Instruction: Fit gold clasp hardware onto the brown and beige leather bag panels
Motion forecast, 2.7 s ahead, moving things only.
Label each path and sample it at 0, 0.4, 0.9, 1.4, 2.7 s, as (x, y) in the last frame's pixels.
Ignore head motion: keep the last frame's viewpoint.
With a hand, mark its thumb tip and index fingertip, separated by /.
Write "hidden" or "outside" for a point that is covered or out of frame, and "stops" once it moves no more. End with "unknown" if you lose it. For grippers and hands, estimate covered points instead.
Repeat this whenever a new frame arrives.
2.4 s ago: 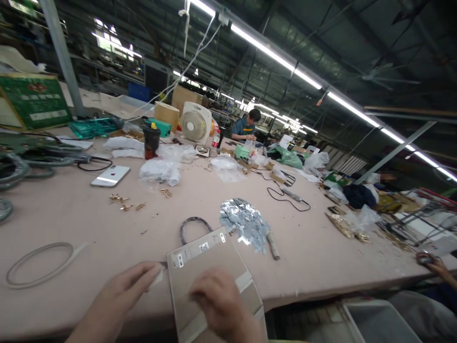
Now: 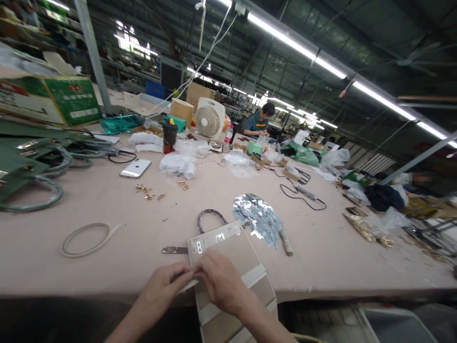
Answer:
small strip of pale tape: (189, 284) (180, 268) (171, 277) (176, 271) hidden
left hand: (196, 272)/(195, 285) (184, 257)/(187, 262) (175, 262)/(180, 267) (179, 266)/(181, 245) (189, 278)/(195, 278)
right hand: (198, 275)/(196, 277) (211, 257)/(209, 261) (196, 247)/(193, 248) (194, 238)/(191, 233) (193, 274)/(189, 274)

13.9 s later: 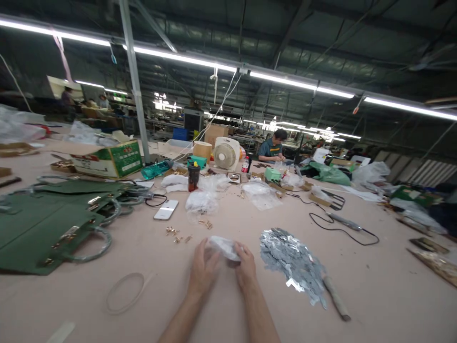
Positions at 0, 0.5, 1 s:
small bundle of white wrapping paper: (224, 249) (225, 258) (216, 256)
left hand: (216, 252)/(208, 239) (224, 259)/(217, 246) (206, 251)/(207, 247)
right hand: (235, 245)/(233, 243) (236, 246)/(233, 245) (225, 254)/(226, 244)

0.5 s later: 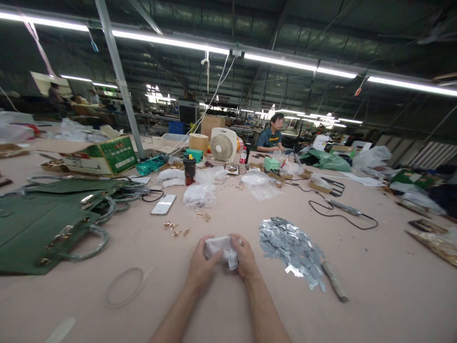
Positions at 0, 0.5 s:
small bundle of white wrapping paper: (221, 251) (212, 249)
left hand: (220, 251)/(213, 239) (201, 245)/(203, 241)
right hand: (232, 238)/(230, 237) (221, 247)/(222, 236)

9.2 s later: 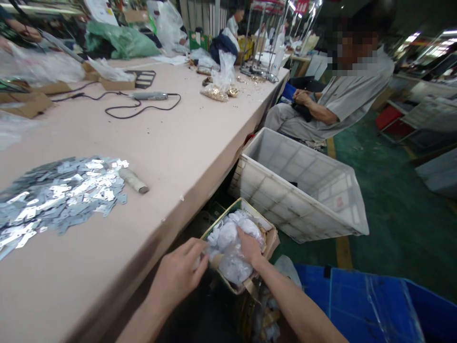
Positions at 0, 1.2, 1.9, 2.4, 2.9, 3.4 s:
green cardboard box of white wrappers: (238, 248) (245, 275) (324, 339) (301, 321) (299, 296) (299, 296)
left hand: (206, 255)/(210, 248) (215, 265)/(213, 270) outside outside/(260, 335) (222, 299)/(228, 295) unknown
right hand: (240, 245)/(239, 228) (261, 270)/(272, 250) (373, 334)/(379, 304) (353, 316)/(346, 288) (221, 239)/(223, 237) (222, 245)/(230, 236)

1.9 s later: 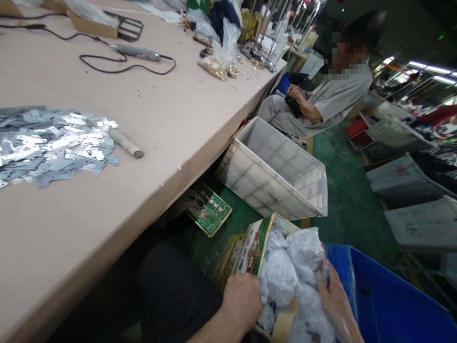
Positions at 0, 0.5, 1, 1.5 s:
green cardboard box of white wrappers: (287, 284) (272, 272) (273, 256) (273, 256)
left hand: (253, 290)/(253, 291) (255, 285)/(242, 280) (214, 255)/(218, 253) unknown
right hand: (321, 275)/(328, 257) (311, 263)/(309, 246) (209, 213)/(211, 212) (208, 221)/(216, 213)

